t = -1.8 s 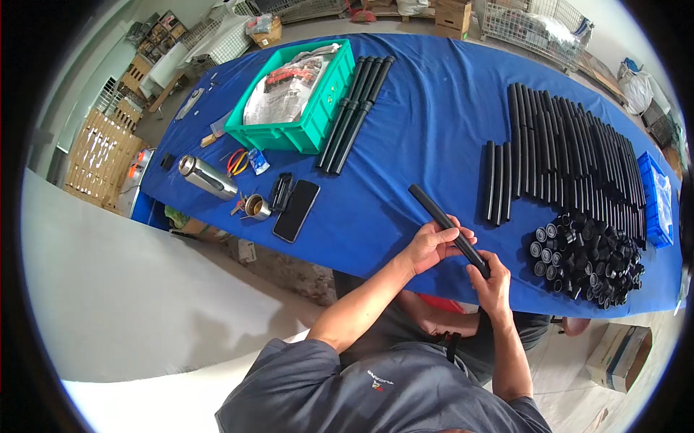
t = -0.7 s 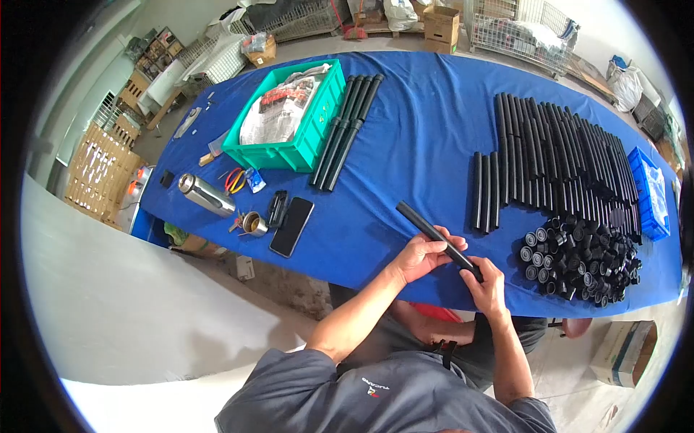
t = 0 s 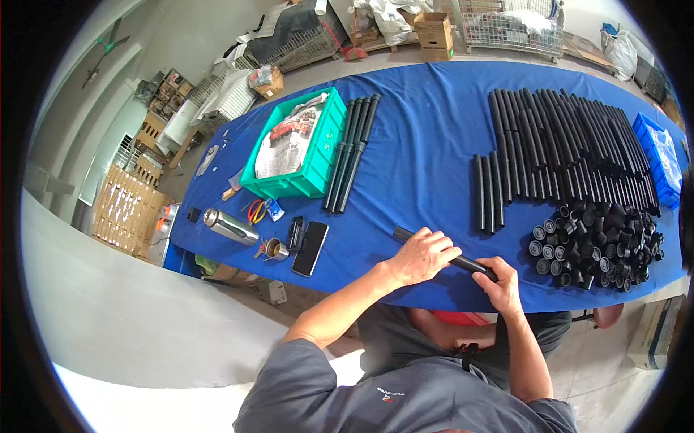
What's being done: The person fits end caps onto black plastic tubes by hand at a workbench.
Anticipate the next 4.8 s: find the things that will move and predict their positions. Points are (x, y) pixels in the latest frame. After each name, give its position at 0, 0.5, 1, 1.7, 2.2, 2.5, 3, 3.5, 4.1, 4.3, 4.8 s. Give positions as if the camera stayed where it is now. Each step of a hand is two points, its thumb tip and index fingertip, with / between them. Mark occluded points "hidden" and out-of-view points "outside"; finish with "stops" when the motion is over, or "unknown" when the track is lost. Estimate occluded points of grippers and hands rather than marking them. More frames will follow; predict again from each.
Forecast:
black plastic tube with end cap: (446, 255) (363, 181) (364, 177) (360, 173) stops
black plastic tube: (478, 193) (478, 193) (478, 193) (478, 193) (479, 189) (461, 192) (437, 200) (440, 200) (440, 200) (440, 199) (436, 235)
left hand: (446, 265)/(456, 253) (369, 176)/(358, 166) (371, 174)/(364, 156) (373, 167)/(360, 154) (487, 214)/(487, 198) (466, 198)/(453, 189) (448, 206)/(447, 192) (446, 204)/(445, 192) (446, 204)/(445, 191) (446, 205)/(446, 196) (452, 228)/(441, 227)
right hand: (479, 272)/(481, 260) (484, 263)/(487, 250) (483, 264)/(483, 255) (484, 264)/(485, 255) (483, 265)/(485, 256) (483, 266)/(485, 258) (484, 271)/(490, 264) (530, 256)/(531, 237) (494, 258)/(499, 231) (485, 267)/(501, 236) (464, 271)/(470, 245)

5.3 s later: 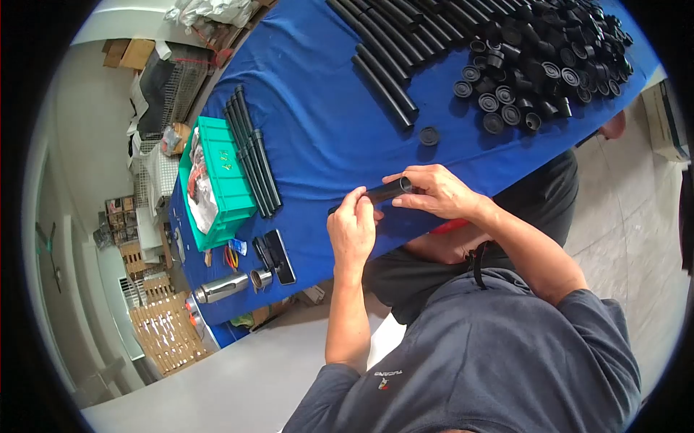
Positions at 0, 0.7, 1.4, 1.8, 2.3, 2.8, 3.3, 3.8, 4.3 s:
black plastic tube: (371, 196) (326, 184) (361, 202) (353, 215) (342, 173) (334, 182) (341, 179) stops
round black end cap: (429, 136) (429, 136) (429, 136) (429, 136) (429, 136) (427, 136) (411, 156) (415, 160) (413, 162)
left hand: (363, 196)/(365, 188) (353, 189)/(346, 182) (342, 202)/(357, 199) (329, 211)/(346, 215) (339, 175)/(339, 162) (351, 174)/(346, 164) stops
right hand: (397, 204)/(386, 179) (396, 208)/(391, 175) (399, 208)/(383, 182) (398, 210)/(387, 186) (401, 203)/(404, 196) (423, 152)/(421, 122) (404, 169)/(397, 149) (410, 172)/(402, 154) (406, 176)/(400, 156)

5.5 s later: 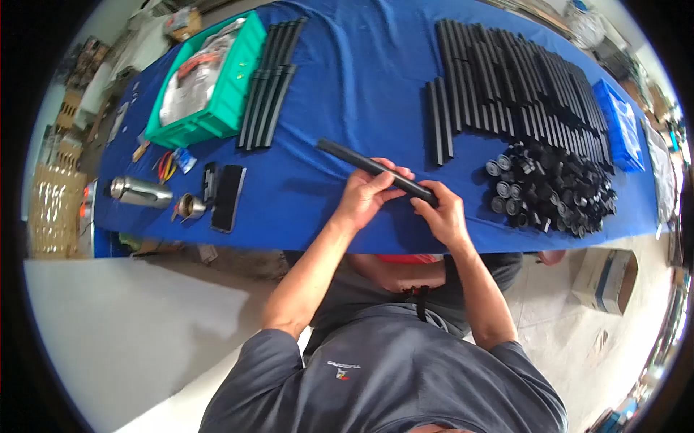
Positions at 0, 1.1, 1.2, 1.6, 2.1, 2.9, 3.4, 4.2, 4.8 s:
left hand: (389, 173)/(391, 165) (379, 168)/(383, 162) (379, 167)/(381, 160) (379, 171)/(381, 161) (379, 172)/(383, 162) (376, 171)/(383, 163) (377, 166)/(381, 158) stops

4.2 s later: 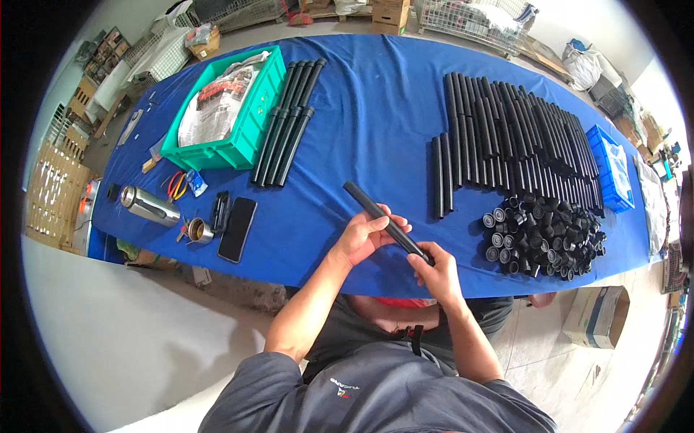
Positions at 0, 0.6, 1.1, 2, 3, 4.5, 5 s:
right hand: (410, 256)/(415, 246) (413, 254)/(418, 242) (414, 256)/(423, 242) (411, 256)/(417, 244) (413, 255)/(415, 245) (411, 256)/(423, 231) (415, 265)/(429, 235)

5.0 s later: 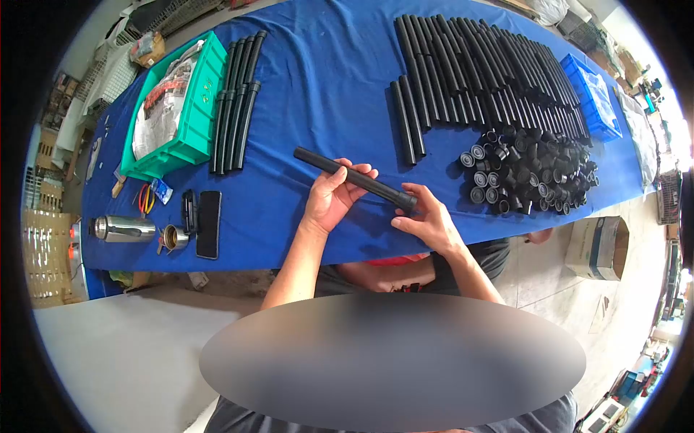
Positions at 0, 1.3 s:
black plastic tube: (355, 178) (276, 56)
round black end cap: (409, 204) (290, 19)
left hand: (342, 169)/(350, 162) (281, 57)/(272, 42)
right hand: (394, 221)/(403, 186) (287, 204)/(287, 195)

